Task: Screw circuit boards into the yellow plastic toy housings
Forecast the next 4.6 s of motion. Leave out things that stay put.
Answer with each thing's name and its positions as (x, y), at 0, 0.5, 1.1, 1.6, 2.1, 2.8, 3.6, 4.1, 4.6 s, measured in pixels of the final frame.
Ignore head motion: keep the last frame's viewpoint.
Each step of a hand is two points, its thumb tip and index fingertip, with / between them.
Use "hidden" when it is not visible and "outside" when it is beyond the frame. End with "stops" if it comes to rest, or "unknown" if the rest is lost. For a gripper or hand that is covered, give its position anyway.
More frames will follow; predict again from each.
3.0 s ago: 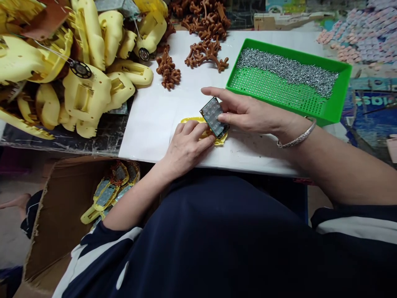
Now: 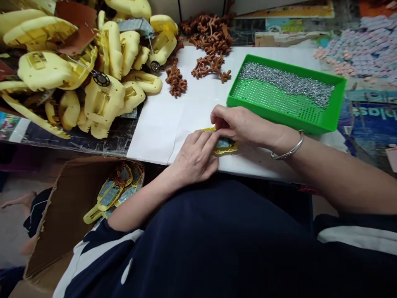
yellow plastic toy housing: (218, 143) (221, 140) (229, 139) (230, 139) (229, 138) (226, 139) (226, 139) (226, 139) (242, 141)
circuit board with grey keypad: (222, 142) (223, 139) (230, 139) (231, 139) (230, 139) (229, 139) (228, 139) (228, 140) (242, 140)
grey electric screwdriver: hidden outside outside outside outside outside (329, 55) (365, 27) outside
left hand: (215, 156)/(222, 135) (227, 159)/(226, 136) (224, 145)/(234, 137) (226, 145)/(232, 139) (226, 145)/(232, 139) (226, 145)/(230, 139) (224, 145)/(227, 139) (224, 145)/(228, 139) (232, 146)/(244, 140)

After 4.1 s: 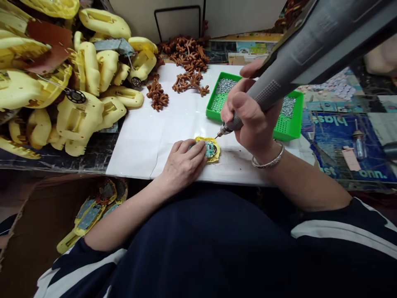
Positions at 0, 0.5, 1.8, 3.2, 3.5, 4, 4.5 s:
yellow plastic toy housing: (207, 150) (221, 151) (235, 151) (226, 156) (226, 157) (232, 153) (228, 153)
circuit board with grey keypad: (208, 150) (221, 150) (235, 150) (227, 152) (227, 153) (233, 151) (230, 149)
grey electric screwdriver: (295, 62) outside (380, 64) (295, 105) (298, 99) (321, 90) (360, 118)
left hand: (204, 156)/(209, 149) (213, 156)/(223, 149) (227, 163)/(230, 143) (223, 162)/(227, 148) (223, 160)/(227, 149) (223, 163)/(226, 146) (225, 164)/(224, 143)
right hand: (232, 93)/(247, 74) (356, 52)/(367, 43) (380, 38)/outside (232, 129)/(244, 109) (223, 138)/(235, 122) (273, 105)/(286, 78) unknown

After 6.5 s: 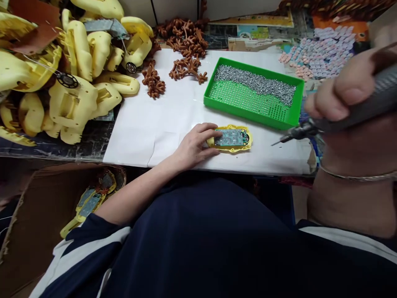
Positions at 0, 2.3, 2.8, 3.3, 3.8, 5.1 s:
yellow plastic toy housing: (230, 139) (225, 140) (186, 142) (186, 142) (186, 142) (195, 142)
circuit board with grey keypad: (231, 137) (226, 139) (185, 140) (185, 140) (185, 140) (197, 143)
grey electric screwdriver: (363, 103) (383, 52) hidden hidden hidden (337, 86)
brown plastic antler piece: hidden hidden hidden hidden (201, 128) (204, 139)
left hand: (219, 150)/(222, 136) (213, 151)/(216, 137) (155, 98)/(152, 95) (143, 79)/(145, 75) (180, 138)/(190, 135) (196, 148)/(197, 138)

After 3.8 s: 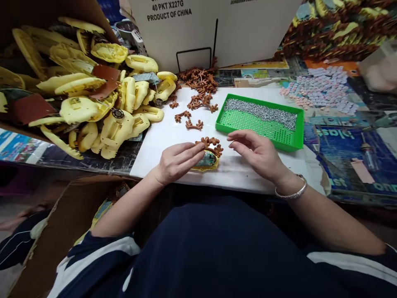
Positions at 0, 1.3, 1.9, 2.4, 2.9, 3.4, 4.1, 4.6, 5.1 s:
yellow plastic toy housing: (203, 162) (209, 160) (197, 162) (207, 160) (207, 160) (207, 159) (208, 160) (183, 167) (92, 227)
circuit board with grey keypad: (205, 159) (210, 161) (209, 160) (209, 160) (208, 160) (209, 159) (209, 159) (184, 165) (91, 226)
brown plastic antler piece: (215, 149) (217, 158) (230, 153) (220, 157) (218, 156) (222, 161) (222, 161) (202, 162) hidden
left hand: (197, 157)/(206, 155) (209, 166)/(210, 157) (221, 157)/(220, 158) (207, 167)/(210, 159) (208, 166)/(209, 160) (208, 165)/(208, 161) (209, 165)/(209, 161) (190, 180)/(185, 156) (103, 231)/(100, 218)
right hand: (230, 144)/(226, 140) (219, 165)/(221, 156) (221, 160)/(223, 153) (213, 161)/(221, 164) (216, 161)/(222, 164) (215, 150)/(215, 152) (215, 150)/(217, 154) (217, 148)/(217, 146) (214, 152)/(214, 150)

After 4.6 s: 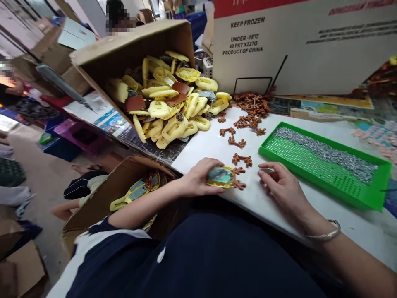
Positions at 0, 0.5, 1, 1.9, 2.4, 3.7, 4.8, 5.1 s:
yellow plastic toy housing: (220, 176) (132, 195) hidden hidden hidden hidden hidden hidden
circuit board with grey keypad: (220, 175) (131, 195) hidden hidden hidden hidden hidden hidden
yellow plastic toy housing: hidden hidden (160, 93) (184, 72) (260, 134) (246, 165) (242, 167) (242, 167)
circuit board with grey keypad: hidden hidden hidden (185, 86) (251, 171) (258, 174) (229, 161) (229, 160)
small round black speaker: hidden hidden hidden hidden (254, 184) (244, 189) (238, 191) (245, 188)
left hand: (222, 190)/(223, 167) (138, 202)/(137, 191) (159, 105)/(157, 102) (185, 77)/(178, 72) (261, 140)/(256, 138) (258, 162)/(251, 161) (232, 165)/(223, 163) (231, 164)/(223, 162)
right hand: (257, 171)/(257, 169) (253, 174)/(253, 172) (252, 174)/(251, 174) (251, 174)/(249, 175) (262, 186)/(254, 175) (279, 175)/(271, 176) (239, 188)/(238, 190) (240, 186)/(245, 189)

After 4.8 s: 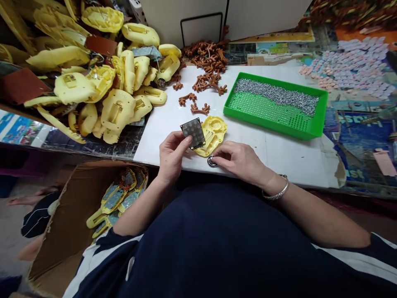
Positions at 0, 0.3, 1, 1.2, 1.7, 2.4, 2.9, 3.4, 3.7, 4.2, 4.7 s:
yellow plastic toy housing: (210, 136) (210, 136) (210, 136) (210, 136) (206, 137) (205, 146) (209, 155) stops
circuit board with grey keypad: (193, 133) (193, 132) (193, 132) (193, 129) (197, 127) (190, 130) (198, 143) (200, 146) (201, 144) (205, 144) (207, 140)
small round black speaker: (212, 161) (217, 157) (221, 136) (219, 134) (215, 130) (215, 142) (219, 143) (218, 145) stops
left hand: (196, 137)/(188, 138) (195, 136)/(188, 136) (194, 134)/(187, 136) (196, 131)/(189, 134) (197, 125)/(193, 129) (193, 130)/(186, 134) (201, 148)/(192, 149) (203, 148)/(193, 150) (203, 147)/(195, 148) (203, 147)/(198, 145) (205, 143)/(200, 143)
right hand: (212, 157)/(212, 159) (212, 156)/(217, 157) (221, 139)/(216, 139) (215, 126)/(206, 130) (215, 129)/(212, 128) (218, 138)/(215, 140) (223, 140)/(220, 142) (220, 141)/(218, 145) (220, 143)/(216, 147) (220, 144)/(218, 150) (216, 145)/(213, 142)

